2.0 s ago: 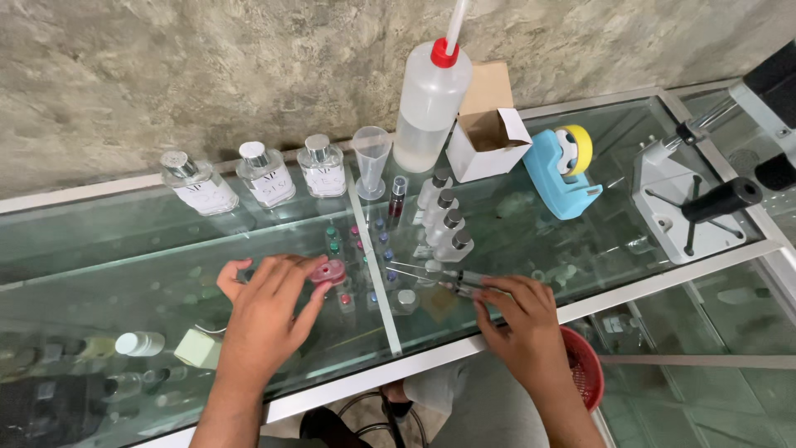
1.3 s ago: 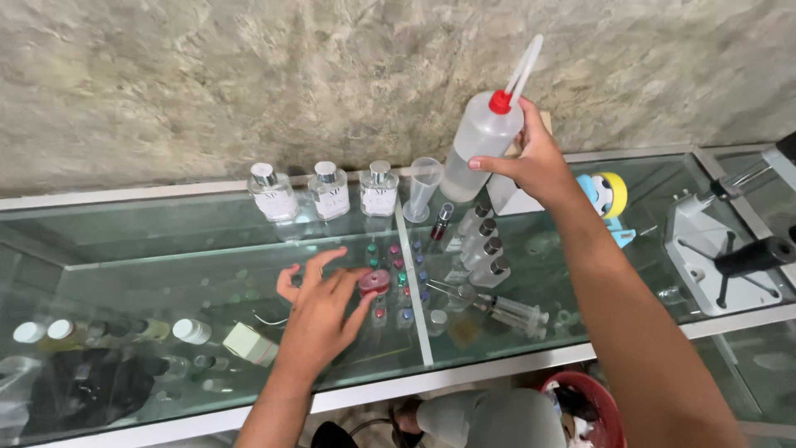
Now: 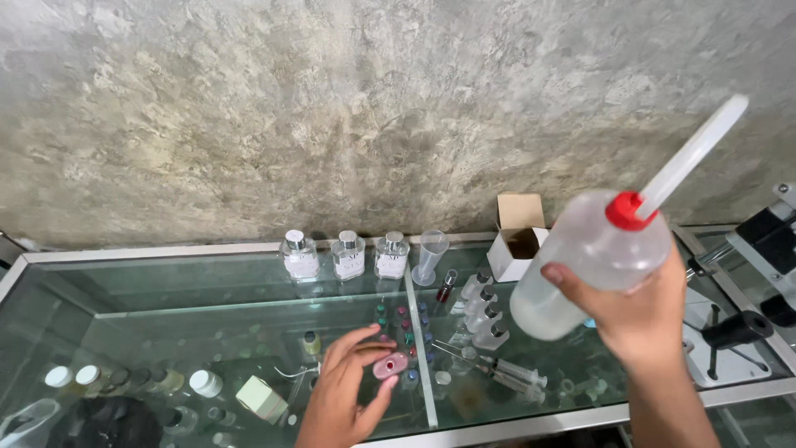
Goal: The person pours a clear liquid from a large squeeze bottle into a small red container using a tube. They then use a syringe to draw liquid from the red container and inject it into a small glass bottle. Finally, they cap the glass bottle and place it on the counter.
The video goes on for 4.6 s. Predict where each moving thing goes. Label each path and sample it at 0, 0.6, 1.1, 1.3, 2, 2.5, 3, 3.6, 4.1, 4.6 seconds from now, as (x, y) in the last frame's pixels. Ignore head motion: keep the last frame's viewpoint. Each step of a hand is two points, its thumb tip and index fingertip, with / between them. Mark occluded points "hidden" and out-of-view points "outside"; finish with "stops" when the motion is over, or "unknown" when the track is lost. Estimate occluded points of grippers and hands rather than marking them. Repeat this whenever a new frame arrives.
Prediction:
large squeeze bottle with red cap and tube: (590, 264) (523, 383) (484, 360) (478, 352) (467, 350) (453, 350) (448, 347) (457, 340) stops
small glass bottle of red liquid: (389, 366) (401, 376) (400, 378) (390, 369) (372, 359) (354, 353) (354, 340) (365, 321) stops
left hand: (396, 379)/(393, 356) (399, 384)/(399, 364) (397, 387)/(399, 362) (389, 373)/(393, 351) (363, 361)/(377, 341) (351, 357)/(359, 336) (349, 343)/(357, 323) (360, 321)/(364, 300) stops
right hand: (550, 269)/(608, 212) (490, 399)/(549, 330) (448, 388)/(501, 317) (440, 375)/(489, 314) (439, 371)/(482, 312) (423, 382)/(460, 315) (420, 377)/(456, 316) (423, 364)/(472, 312) (422, 366)/(476, 318) (421, 367)/(476, 323)

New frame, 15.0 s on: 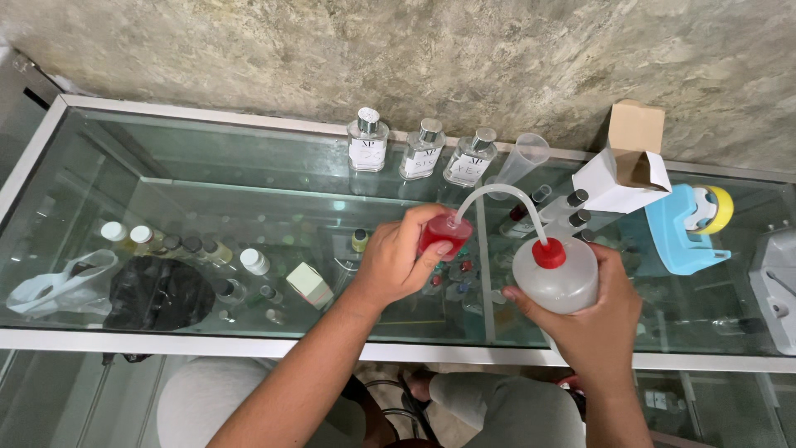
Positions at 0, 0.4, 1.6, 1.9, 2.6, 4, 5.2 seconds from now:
large squeeze bottle with red cap and tube: (555, 276) (551, 276) (549, 273) (549, 273) (547, 272) (554, 273) (751, 104)
small glass bottle of red liquid: (446, 235) (445, 236) (441, 234) (441, 234) (439, 233) (442, 233) (469, 242)
left hand: (443, 241)/(443, 213) (443, 243)/(440, 212) (440, 240)/(438, 211) (441, 242)/(436, 209) (436, 240)/(434, 207) (440, 240)/(438, 208) (473, 252)/(471, 230)
right hand: (508, 296)/(576, 255) (506, 295)/(573, 253) (502, 295)/(573, 257) (502, 294)/(574, 258) (500, 293)/(574, 259) (510, 290)/(577, 256) (756, 52)/outside

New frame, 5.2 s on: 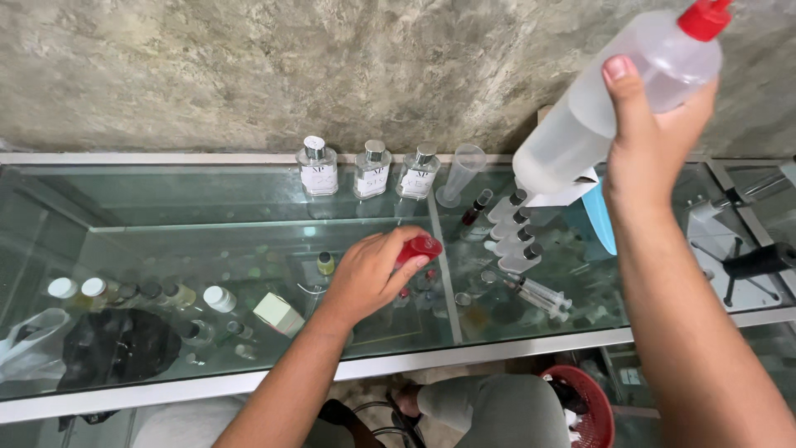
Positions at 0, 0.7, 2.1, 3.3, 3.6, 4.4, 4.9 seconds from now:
large squeeze bottle with red cap and tube: (616, 106) (538, 126) (524, 135) stops
small glass bottle of red liquid: (419, 250) (426, 254) (425, 256) (420, 268) (421, 272) (419, 270) (419, 265)
clear syringe with needle: (536, 299) (536, 299) (536, 299) (545, 309) (573, 290) (512, 185) (491, 173)
left hand: (424, 259)/(420, 239) (434, 265)/(437, 244) (428, 269)/(428, 247) (417, 276)/(419, 263) (420, 283)/(420, 266) (417, 288)/(411, 267) (418, 281)/(416, 261)
right hand: (616, 63)/(663, 40) (524, 86)/(567, 80) (623, 137)/(634, 122) (552, 324)/(557, 313) (593, 285)/(576, 277) (558, 138)/(540, 167) (527, 145)/(505, 146)

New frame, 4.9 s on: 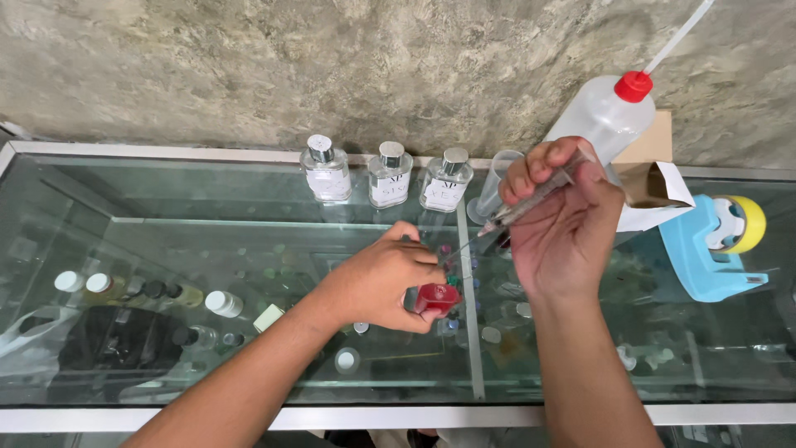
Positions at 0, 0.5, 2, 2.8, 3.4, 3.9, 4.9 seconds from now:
clear syringe with needle: (535, 197) (515, 210) (505, 215) (511, 220) (507, 228) (498, 220) (499, 220)
left hand: (433, 318)/(432, 294) (430, 321)/(433, 301) (431, 319)/(420, 302) (432, 319)/(423, 304) (434, 318)/(420, 308) stops
right hand: (591, 162)/(558, 160) (572, 166)/(553, 173) (552, 185)/(514, 181) (580, 192)/(525, 208) (589, 194)/(526, 253) (581, 159)/(529, 239) (566, 162)/(534, 225)

